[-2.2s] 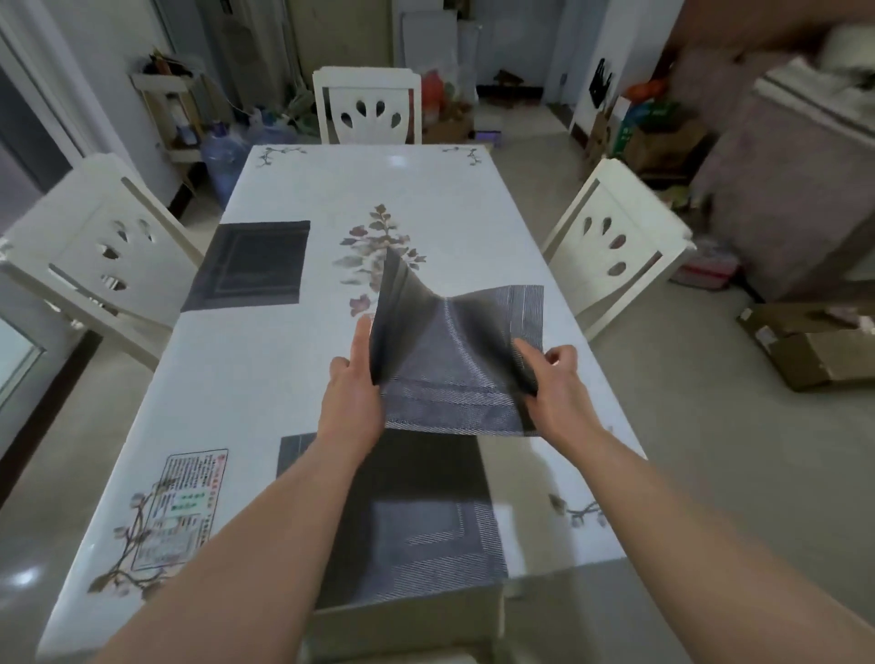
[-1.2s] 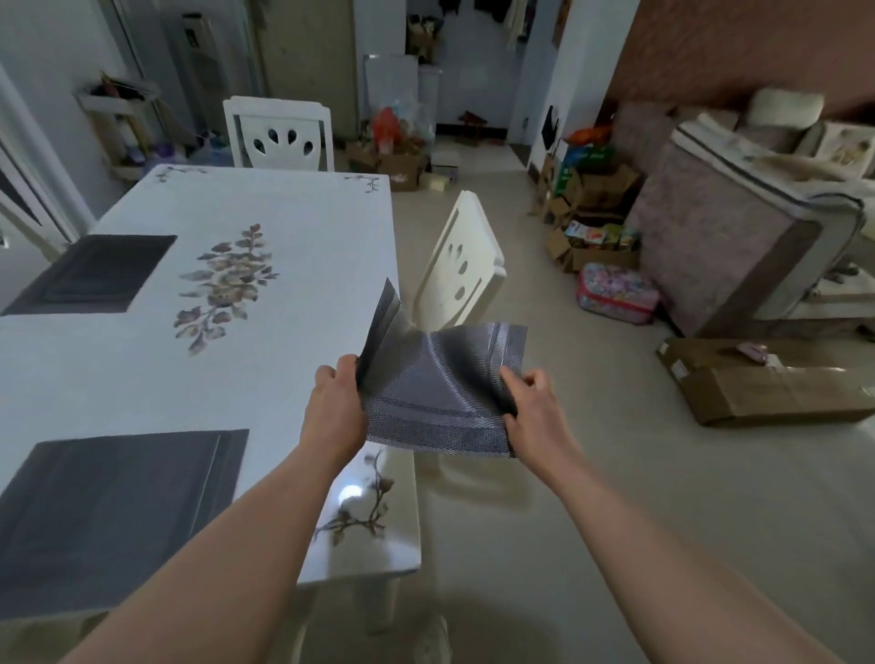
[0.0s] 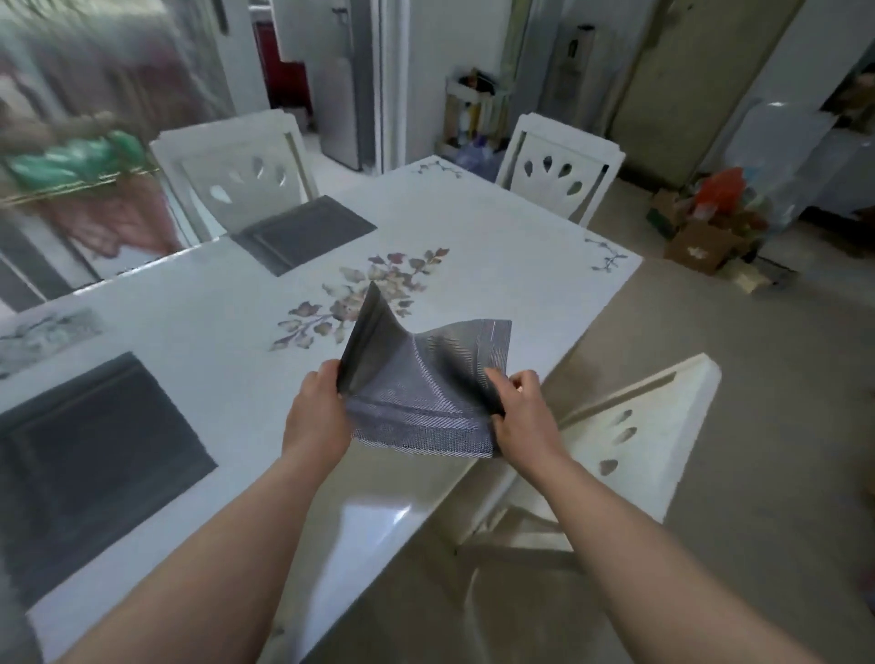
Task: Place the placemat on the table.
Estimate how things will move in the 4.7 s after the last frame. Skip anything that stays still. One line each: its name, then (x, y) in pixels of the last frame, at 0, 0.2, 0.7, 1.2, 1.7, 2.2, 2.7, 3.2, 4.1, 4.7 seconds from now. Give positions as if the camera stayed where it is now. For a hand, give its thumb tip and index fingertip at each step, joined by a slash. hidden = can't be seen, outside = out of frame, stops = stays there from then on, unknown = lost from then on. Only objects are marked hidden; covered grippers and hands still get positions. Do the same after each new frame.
gray woven placemat: (421, 385) (409, 392) (360, 353) (318, 342) (325, 346) (408, 361) (451, 372) (465, 378) (457, 382) (458, 383)
gray woven placemat: hidden hidden hidden hidden (325, 370) (293, 362) stops
left hand: (329, 403)/(346, 375) (323, 414)/(338, 390) (292, 377)/(295, 344) (255, 380)/(258, 371) (266, 393)/(264, 386) (361, 421)/(366, 415) (409, 434)/(411, 428) (446, 450)/(438, 446) (451, 459)/(430, 454) (450, 460)/(431, 455)
right hand: (504, 415)/(485, 366) (491, 404)/(469, 364) (433, 348)/(412, 315) (387, 331)/(385, 316) (391, 326)/(388, 324) (475, 324)/(463, 323) (522, 333)/(509, 335) (539, 340)/(522, 339) (539, 347)/(515, 339) (537, 347)/(517, 341)

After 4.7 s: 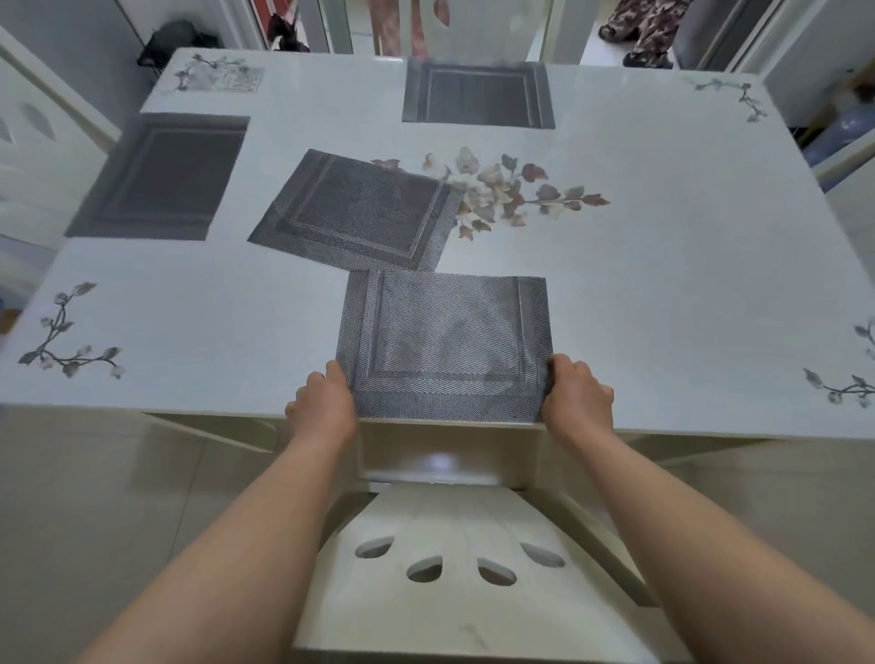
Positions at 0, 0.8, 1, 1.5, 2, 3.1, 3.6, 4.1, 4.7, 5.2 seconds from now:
gray woven placemat: (361, 212) (361, 212) (361, 212) (361, 212) (375, 223) (391, 207) (389, 176) (421, 225) (581, 321) (773, 377)
left hand: (332, 394)/(331, 376) (343, 404)/(338, 377) (341, 405)/(339, 377) (327, 353)/(328, 332) (280, 243)/(267, 236) (285, 204)/(289, 186) (268, 186)/(280, 165) (310, 213)/(298, 198) (498, 337)/(495, 327) (739, 390)/(743, 364)
right hand: (564, 390)/(553, 363) (569, 391)/(560, 370) (569, 392)/(562, 371) (536, 326)/(531, 300) (433, 253)/(439, 230) (416, 242)/(428, 240) (428, 174)/(432, 191) (490, 230)/(486, 223) (801, 410)/(794, 399) outside

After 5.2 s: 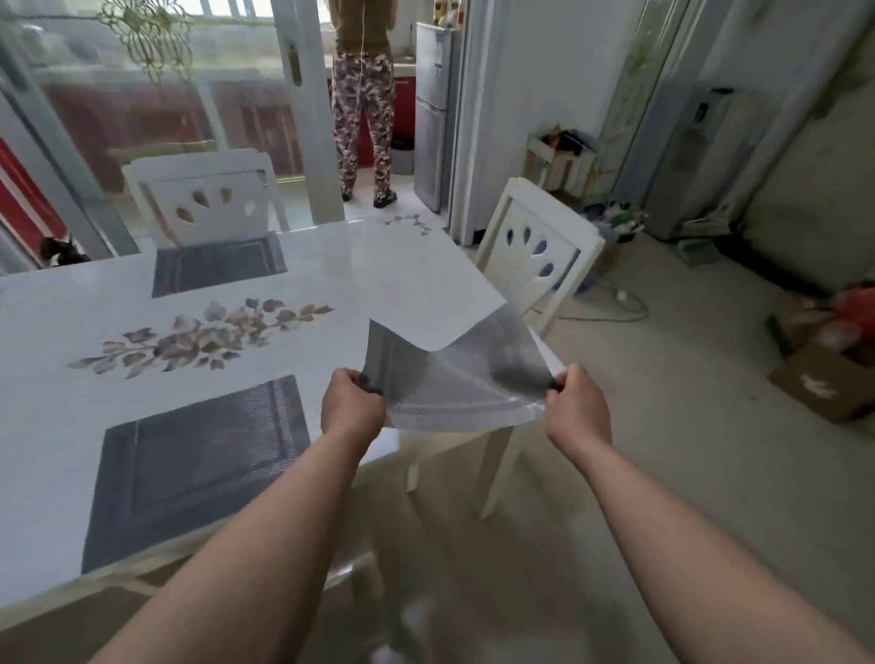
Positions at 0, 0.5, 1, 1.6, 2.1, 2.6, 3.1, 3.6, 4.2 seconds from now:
gray woven placemat: (458, 383) (490, 300) (527, 252) (543, 226) (489, 206) (459, 220) (466, 244) (462, 258) (466, 260)
left hand: (368, 396)/(364, 379) (412, 318)/(413, 314) (460, 269)/(460, 268) (492, 262)/(486, 259) (448, 244)/(440, 244) (438, 266)/(430, 268) (477, 295)/(465, 299) (487, 310)/(476, 319) (504, 312)/(493, 316)
right hand: (560, 389)/(555, 383) (570, 309)/(566, 306) (584, 252)/(580, 250) (574, 212)/(571, 212) (516, 192)/(511, 192) (470, 202)/(466, 204) (455, 226)/(450, 229) (452, 235)/(445, 238) (450, 241)/(446, 243)

